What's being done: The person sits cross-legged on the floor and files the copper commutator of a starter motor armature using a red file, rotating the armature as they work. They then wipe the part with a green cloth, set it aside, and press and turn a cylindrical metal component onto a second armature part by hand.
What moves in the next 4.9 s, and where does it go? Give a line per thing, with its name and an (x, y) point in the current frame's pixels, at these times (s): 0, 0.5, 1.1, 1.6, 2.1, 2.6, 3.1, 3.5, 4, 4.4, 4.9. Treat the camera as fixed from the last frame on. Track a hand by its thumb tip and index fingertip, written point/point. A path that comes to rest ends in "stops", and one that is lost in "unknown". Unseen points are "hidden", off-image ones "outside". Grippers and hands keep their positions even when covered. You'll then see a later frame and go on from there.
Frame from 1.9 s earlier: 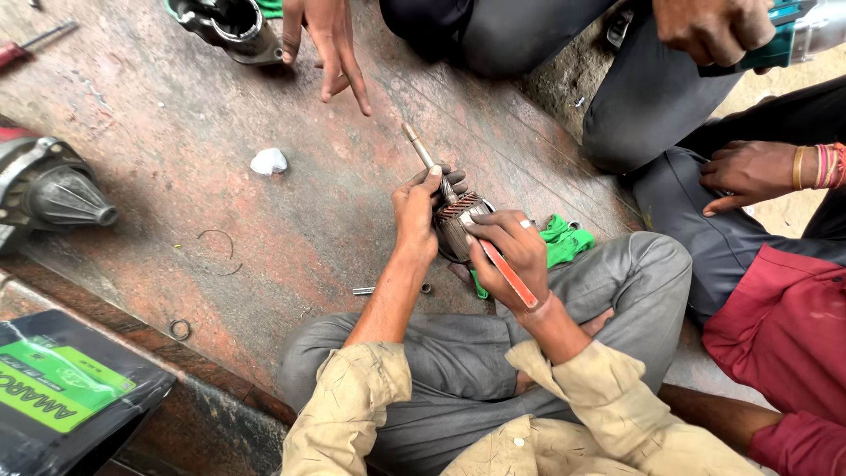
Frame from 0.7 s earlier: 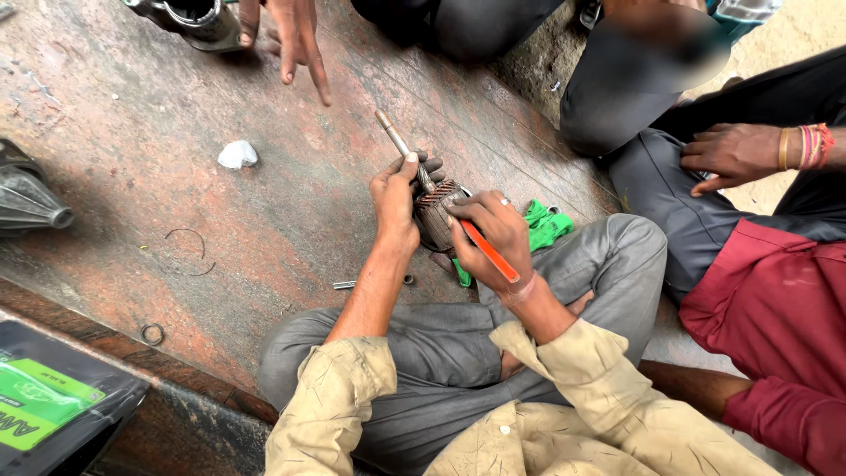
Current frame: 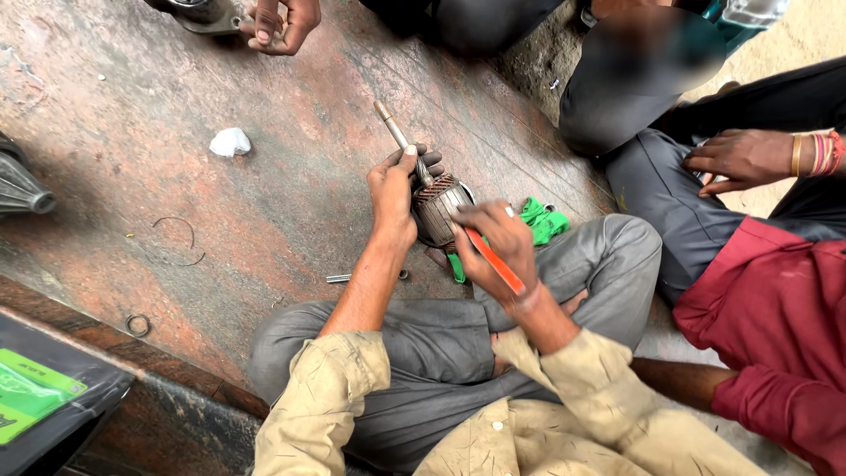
large long-shaft armature: (440, 209) (448, 206) (469, 211) (481, 205) (479, 204) (474, 206) (371, 206) (334, 211) (319, 217) stops
red hacksaw blade file: (493, 259) (496, 247) (545, 260) (593, 247) (542, 260) (541, 251) (432, 235) (426, 258) (418, 285) (516, 201) (516, 186)
small short-shaft armature: hidden hidden hidden hidden hidden hidden hidden hidden (413, 231) (429, 246) (430, 263)
green cloth: (541, 222) (541, 222) (541, 222) (541, 222) (541, 222) (541, 222) (541, 222) (541, 222) (541, 222) (541, 222) (528, 256)
left hand: (411, 149)/(425, 150) (411, 146)/(417, 140) (360, 84)/(295, 59) (491, 172)/(463, 163) (461, 167)/(472, 172) (449, 171)/(462, 176) (339, 187)/(345, 184) (335, 186)/(294, 194) (366, 193)/(333, 159) (434, 250)/(421, 206) (415, 266)/(429, 237)
right hand: (459, 233)/(459, 220) (462, 228)/(458, 216) (515, 256)/(515, 243) (586, 245)/(564, 245) (540, 257)/(526, 272) (527, 257)/(514, 273) (417, 261)/(408, 275) (372, 261)/(369, 255) (438, 311)/(444, 285) (564, 227)/(552, 214) (586, 277)/(589, 264)

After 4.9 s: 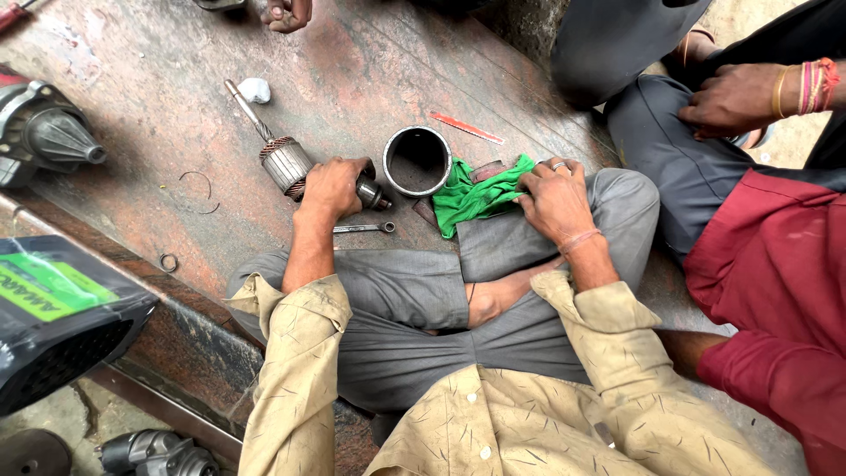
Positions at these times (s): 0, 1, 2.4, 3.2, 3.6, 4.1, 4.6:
small short-shaft armature: (366, 192) (467, 234) (540, 247) (574, 236) (588, 230) (575, 213) (554, 212)
green cloth: (478, 194) (478, 203) (508, 204) (526, 192) (549, 197) (556, 221) (554, 187)
left hand: (351, 194)/(365, 167) (491, 259)/(468, 215) (564, 270)/(543, 221) (588, 253)/(585, 206) (577, 259)/(571, 230) (573, 243)/(560, 199) (572, 237)/(557, 187)
right hand: (518, 200)/(521, 186) (491, 238)/(489, 212) (563, 235)/(564, 220) (600, 220)/(589, 210) (612, 222)/(596, 195) (618, 223)/(595, 201) (565, 252)/(574, 248)

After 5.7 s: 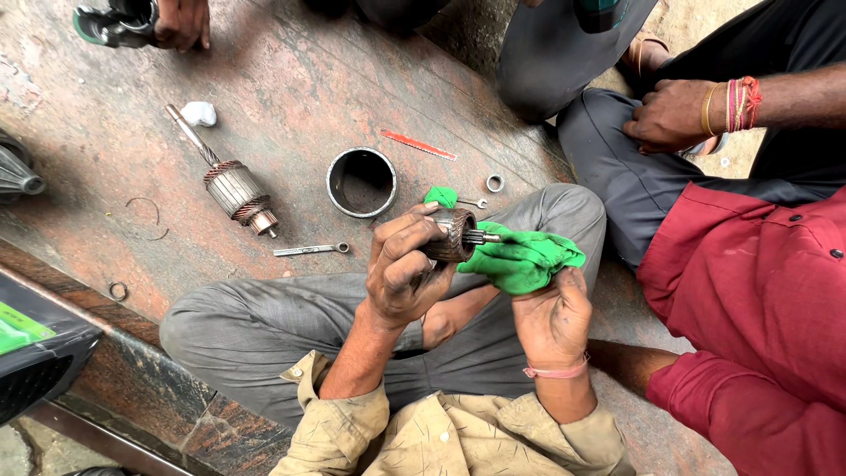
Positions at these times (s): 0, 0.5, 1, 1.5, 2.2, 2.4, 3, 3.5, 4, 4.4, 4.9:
small short-shaft armature: (449, 235) (420, 241) (364, 233) (360, 294) (337, 275) (336, 271) (351, 279) (340, 262) (349, 260) (351, 254) (333, 265)
green cloth: (521, 258) (465, 239) (423, 230) (393, 243) (401, 260) (385, 290) (389, 255) (423, 269) (460, 233) (561, 208) (460, 189)
brown sandpaper strip: (431, 217) (431, 217) (431, 217) (431, 217) (431, 217) (431, 217) (431, 217) (431, 217) (431, 217) (431, 217) (412, 220)
left hand: (465, 242)/(424, 258) (433, 259)/(407, 224) (383, 239)/(357, 210) (356, 253)/(369, 246) (357, 263)/(333, 261) (322, 252)/(319, 254) (361, 260)/(345, 257) (317, 241)/(319, 238) (326, 240)/(322, 237) (323, 233)/(333, 233) (372, 254)/(327, 245)
right hand: (564, 267)/(551, 244) (483, 248)/(476, 226) (413, 246)/(402, 228) (359, 296)/(351, 284) (394, 254)/(385, 249) (397, 268)/(385, 253) (397, 284)/(400, 265) (469, 229)/(451, 225) (524, 214)/(530, 202) (682, 259)/(730, 239) (467, 216)/(462, 195)

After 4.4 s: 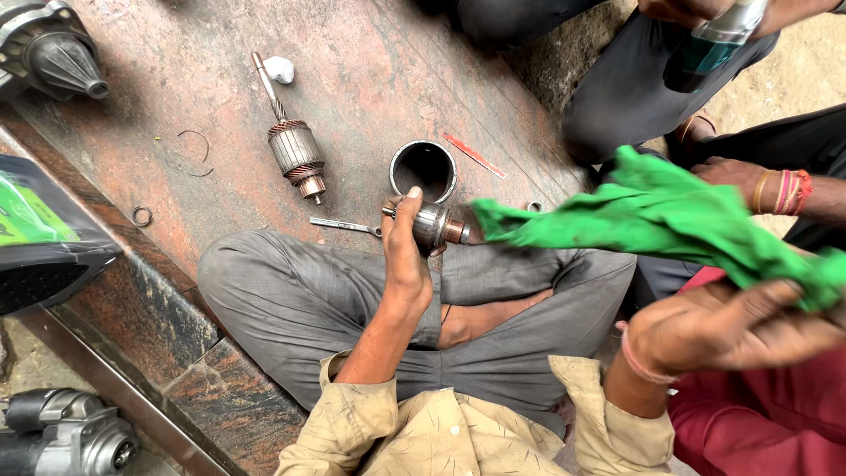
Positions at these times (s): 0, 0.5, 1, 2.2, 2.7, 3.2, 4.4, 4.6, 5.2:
small short-shaft armature: (428, 225) (416, 228) (415, 235) (446, 239) (462, 233) (469, 245) (454, 246) stops
green cloth: (661, 222) (525, 199) stops
brown sandpaper strip: (473, 233) (453, 224) (438, 218) (500, 240) (496, 244) (498, 255) (490, 270) (492, 250) (492, 242)
left hand: (412, 197)/(414, 201) (456, 228)/(416, 208) (400, 200)/(420, 208) (433, 210)/(441, 211) (454, 213)/(442, 215) (461, 219)/(451, 222) (485, 249)/(466, 234) (460, 214)/(449, 230) (460, 222)/(447, 233)
right hand: (785, 282)/(828, 274) (527, 224)/(528, 202) (429, 239)/(436, 224) (498, 246)/(504, 239) (495, 263)/(488, 250) (482, 264)/(494, 243) (492, 263)/(483, 261) (491, 251)/(492, 241) (491, 248)/(488, 240)

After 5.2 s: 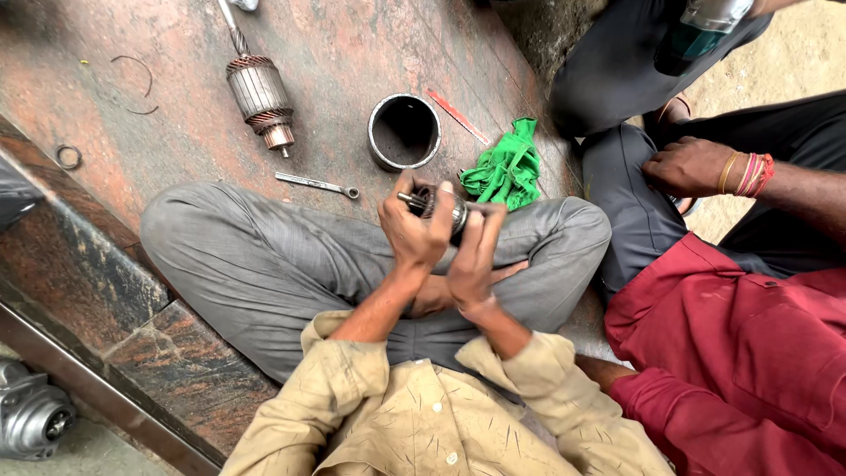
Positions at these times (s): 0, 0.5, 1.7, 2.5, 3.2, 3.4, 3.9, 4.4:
small short-shaft armature: (443, 213) (434, 199) (445, 205) (451, 212) (447, 214) (445, 209) (430, 168) (396, 132)
brown sandpaper strip: (481, 209) (466, 206) (482, 211) (477, 233) (484, 242) (502, 227) (473, 242) (466, 232)
left hand: (447, 186)/(432, 197) (429, 163)/(421, 182) (446, 174)/(435, 187) (447, 178)/(436, 193) (441, 178)/(436, 189) (434, 174)/(428, 170) (442, 147)/(430, 126) (427, 139)/(385, 96)
right hand: (475, 216)/(473, 207) (456, 215)/(463, 204) (473, 219)/(473, 208) (483, 214)/(468, 230) (504, 218)/(472, 215) (502, 222)/(507, 205) (491, 224)/(491, 219) (478, 218)/(482, 212)

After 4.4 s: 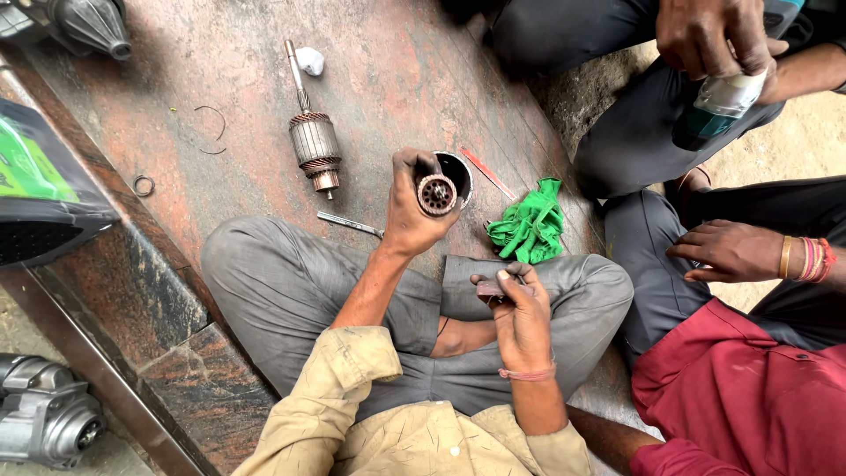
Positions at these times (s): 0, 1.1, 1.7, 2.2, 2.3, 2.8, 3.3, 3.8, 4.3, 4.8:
small short-shaft armature: (435, 193) (430, 202) (417, 196) (411, 192) (406, 190) (448, 235) (467, 221) (462, 222) (458, 226) (460, 242)
brown sandpaper strip: (492, 287) hidden hidden hidden (463, 287) (543, 288) (520, 242) (490, 244) (474, 254) (482, 264)
left hand: (462, 201)/(428, 162) (452, 206)/(418, 168) (453, 202)/(408, 162) (443, 199)/(405, 166) (439, 200)/(410, 171) (467, 214)/(458, 197) (476, 193)/(474, 191) (464, 194)/(462, 192) (456, 201)/(456, 199) (455, 223)/(455, 214)
right hand: (504, 275)/(508, 269) (437, 276)/(435, 205) (446, 282)/(445, 212) (430, 286)/(434, 222) (434, 284)/(456, 229) (531, 272)/(539, 280) (529, 242)/(556, 219) (489, 246)/(492, 235) (470, 270)/(468, 249) (471, 268)/(486, 253)

